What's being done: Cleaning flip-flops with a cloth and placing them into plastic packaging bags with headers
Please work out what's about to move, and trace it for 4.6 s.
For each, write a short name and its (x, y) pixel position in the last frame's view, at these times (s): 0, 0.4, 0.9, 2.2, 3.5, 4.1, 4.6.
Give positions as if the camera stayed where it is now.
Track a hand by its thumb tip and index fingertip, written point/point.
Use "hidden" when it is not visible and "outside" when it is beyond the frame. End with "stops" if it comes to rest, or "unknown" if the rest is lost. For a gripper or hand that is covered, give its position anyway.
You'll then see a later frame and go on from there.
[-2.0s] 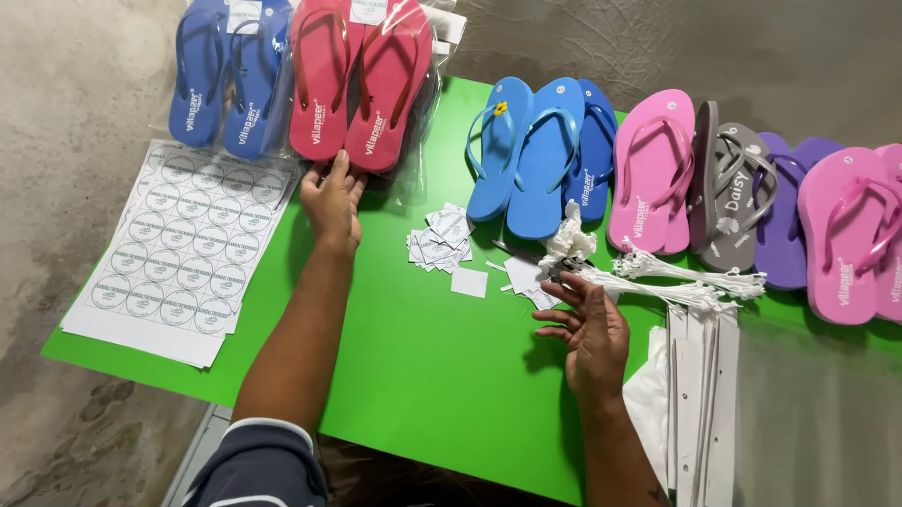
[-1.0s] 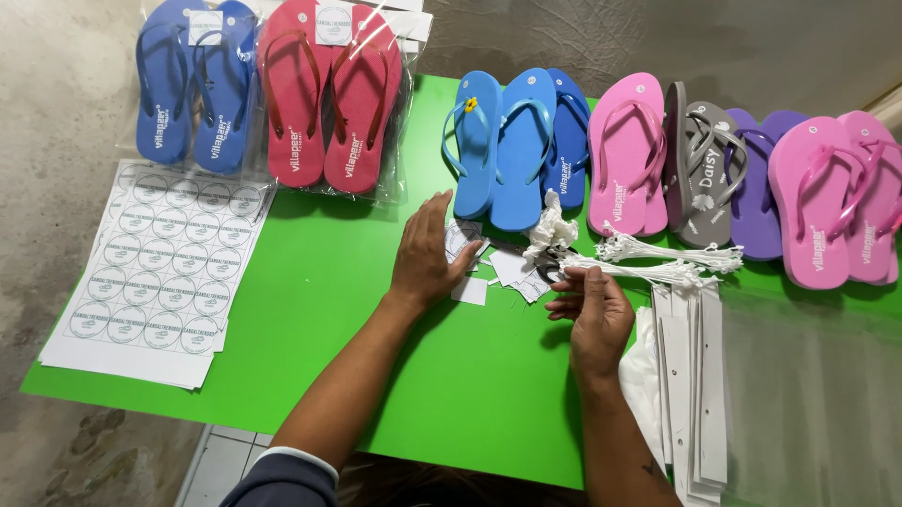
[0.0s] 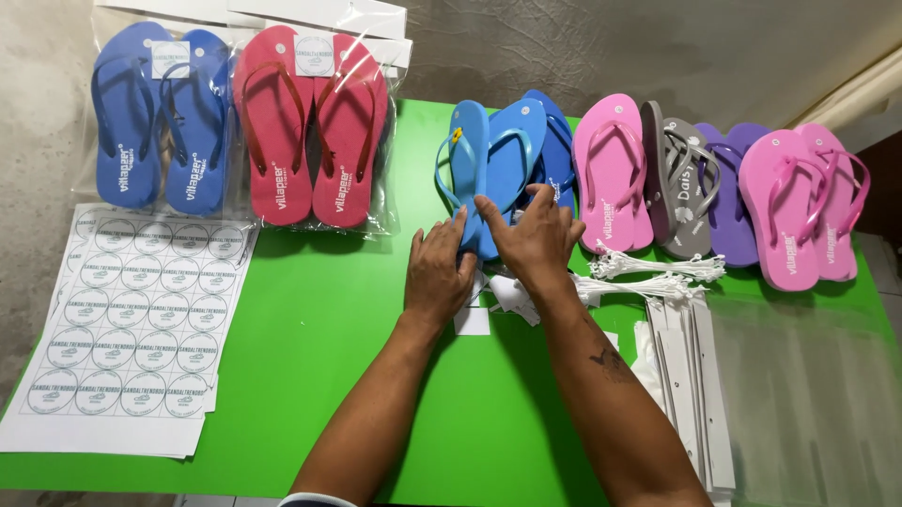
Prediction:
dark blue flip-flop: (555, 162) (555, 162) (555, 162) (555, 162) (555, 162) (486, 144) (450, 304)
crumpled white cloth: hidden hidden hidden (550, 253) (579, 261) stops
light blue flip-flop with yellow flower: (467, 172) (454, 174) (459, 170) (735, 200) stops
light blue flip-flop: (509, 169) (491, 163) (499, 152) (709, 167) stops
left hand: (471, 251)/(464, 209) (482, 254)/(462, 211) (468, 268)/(477, 225) (460, 263)/(469, 237) (474, 190)/(465, 191) (469, 150)/(464, 156) (415, 305)/(414, 305)
right hand: (481, 199)/(528, 194) (502, 188)/(512, 188) (480, 211)/(513, 190) (554, 242)/(557, 229) (554, 293)/(564, 277) (554, 292)/(565, 277) (484, 328)/(479, 302)

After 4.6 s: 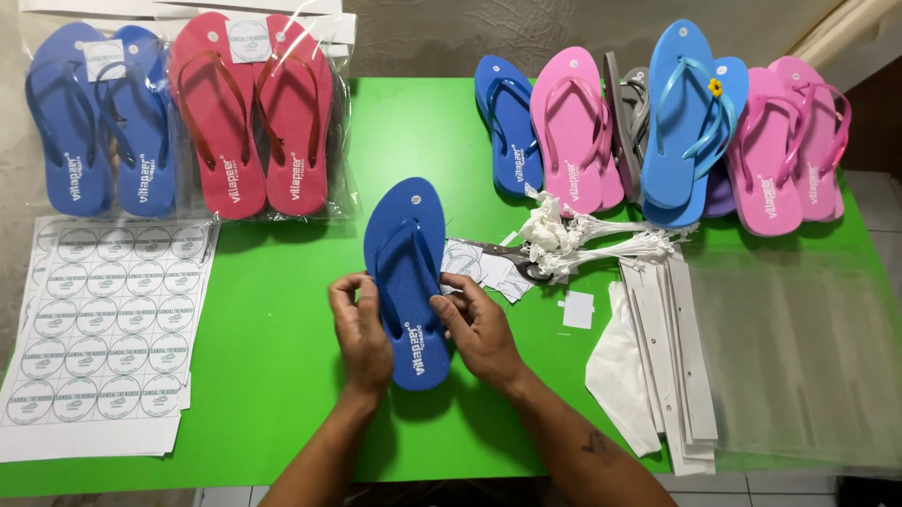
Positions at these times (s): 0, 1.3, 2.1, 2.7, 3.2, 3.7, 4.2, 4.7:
dark blue flip-flop: (409, 282) (404, 285) (414, 311) (385, 317) (368, 322) (376, 328) (412, 356) (417, 336)
crumpled white cloth: (547, 230) (547, 230) (547, 230) (547, 230) (533, 211) (546, 267) (519, 271) (486, 268)
left hand: (364, 285)/(366, 285) (407, 250)/(396, 267) (432, 282)/(419, 274) (420, 284)/(409, 272) (411, 288)/(410, 275) (414, 291)/(415, 274) (447, 318)/(448, 310) (438, 301)/(438, 294)
right hand: (437, 302)/(433, 277) (439, 293)/(442, 276) (448, 282)/(457, 295) (458, 290)/(464, 277) (525, 230)/(533, 213) (545, 237)/(550, 240) (530, 248)/(518, 258) (474, 272)/(460, 294)

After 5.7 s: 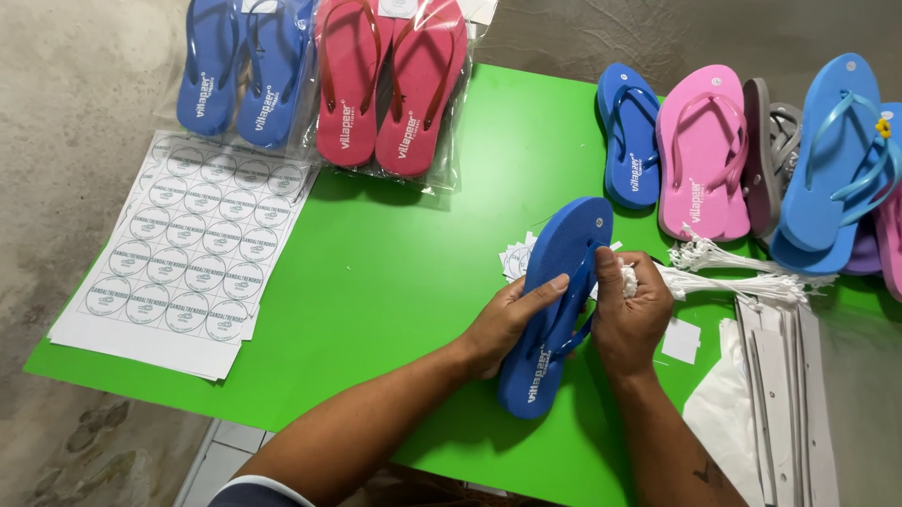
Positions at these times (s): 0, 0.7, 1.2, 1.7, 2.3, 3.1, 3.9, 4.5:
dark blue flip-flop: (554, 306) (558, 329) (553, 330) (551, 324) (556, 334) (561, 338) (544, 299) (538, 288)
crumpled white cloth: (624, 280) (613, 281) (599, 267) (574, 298) (591, 288) (611, 277) (633, 270) (615, 268)
left hand: (574, 281)/(581, 285) (595, 360)/(585, 327) (585, 363)/(577, 335) (592, 354)/(585, 305) (592, 369)/(592, 314) (590, 372)/(588, 325) (583, 323)/(557, 288) (569, 312)/(555, 288)
right hand: (603, 247)/(597, 267) (586, 287)/(612, 274) (580, 279)/(609, 257) (562, 303)/(574, 285) (577, 296)/(590, 270) (596, 284)/(615, 260) (622, 270)/(637, 254) (599, 275)/(620, 251)

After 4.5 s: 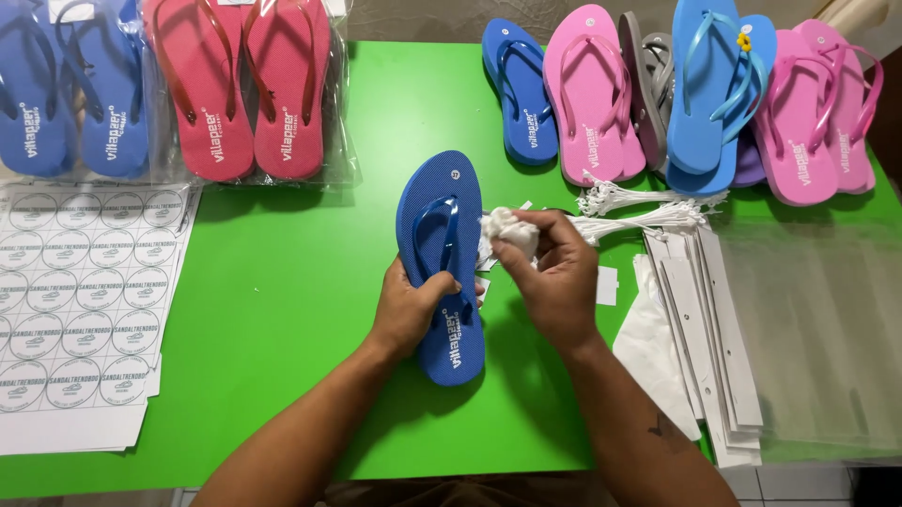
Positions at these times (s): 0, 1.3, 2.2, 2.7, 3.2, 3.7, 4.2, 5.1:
dark blue flip-flop: (443, 268) (449, 273) (464, 274) (450, 266) (458, 274) (468, 284) (394, 239) (442, 248)
crumpled white cloth: (510, 232) (524, 223) (537, 217) (496, 244) (517, 235) (536, 221) (544, 211) (473, 252)
left hand: (477, 286)/(461, 264) (480, 297)/(470, 276) (486, 311)/(482, 284) (475, 297)/(467, 274) (478, 300)/(475, 279) (482, 311)/(488, 288) (418, 233)/(412, 224) (442, 238)/(453, 239)
right hand: (495, 242)/(512, 214) (507, 229)/(529, 201) (519, 221)/(541, 202) (478, 245)/(493, 224) (499, 238)/(522, 218) (517, 219)/(540, 203) (527, 212)/(550, 200) (459, 250)/(468, 222)

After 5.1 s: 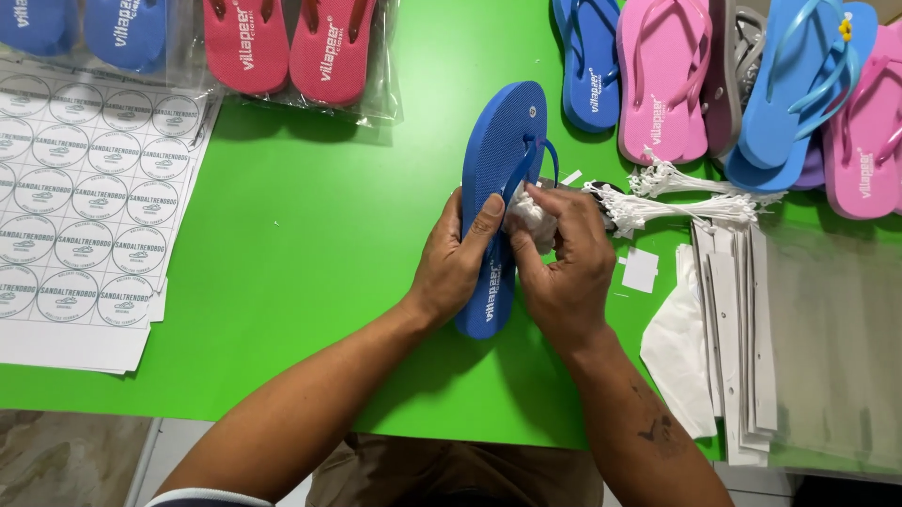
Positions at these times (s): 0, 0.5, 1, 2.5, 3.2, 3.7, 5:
dark blue flip-flop: (498, 208) (452, 169) (440, 161) (421, 149) (469, 181) (499, 219) (528, 248)
crumpled white cloth: (530, 217) (488, 263) (467, 278) (471, 263) (515, 229) (555, 203) (675, 199)
left hand: (504, 196)/(508, 200) (443, 160)/(460, 153) (425, 147)/(438, 140) (480, 189)/(413, 155) (463, 209)/(419, 135) (494, 248)/(463, 162) (550, 273)/(546, 248)
right hand: (514, 213)/(531, 183) (478, 268)/(473, 240) (452, 281)/(449, 257) (462, 266)/(457, 248) (497, 226)/(502, 199) (532, 196)/(554, 172) (719, 183)/(687, 179)

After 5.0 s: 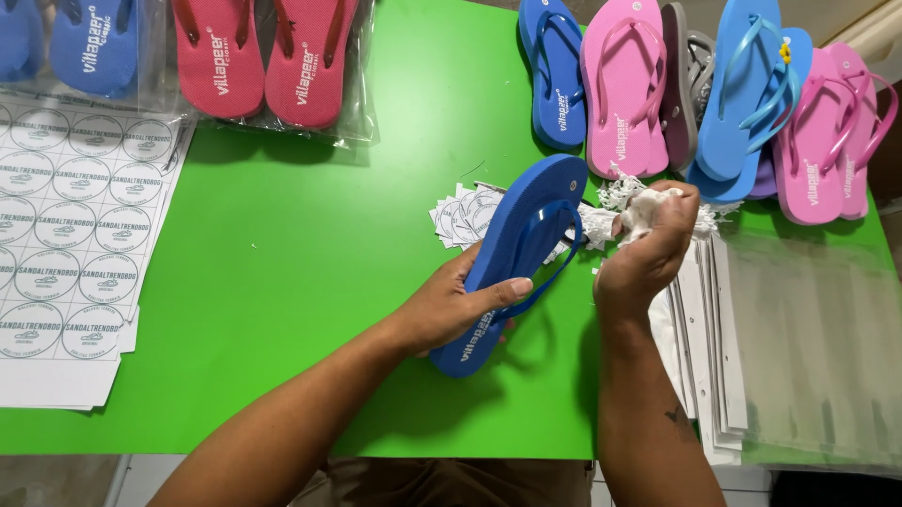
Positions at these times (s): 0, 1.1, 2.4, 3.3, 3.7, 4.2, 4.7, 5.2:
dark blue flip-flop: (507, 263) (511, 265) (416, 179) (443, 240) (460, 268) (475, 294) (480, 286) (491, 264)
crumpled white cloth: (644, 213) (601, 187) (463, 256) (512, 266) (534, 252) (534, 301) (524, 314) (530, 314)
left hand: (529, 287)/(525, 262) (527, 292)/(523, 264) (396, 186)/(400, 179) (429, 184)/(433, 184) (477, 212)/(468, 213) (496, 239)/(481, 207) (486, 231)/(476, 185) (473, 220)/(472, 224)
right hand: (683, 197)/(654, 194) (590, 184)/(612, 174) (449, 266)/(458, 243) (492, 245)/(485, 253) (510, 225)/(514, 236) (492, 232)/(493, 250) (501, 227)/(489, 254) (495, 211)/(488, 237)

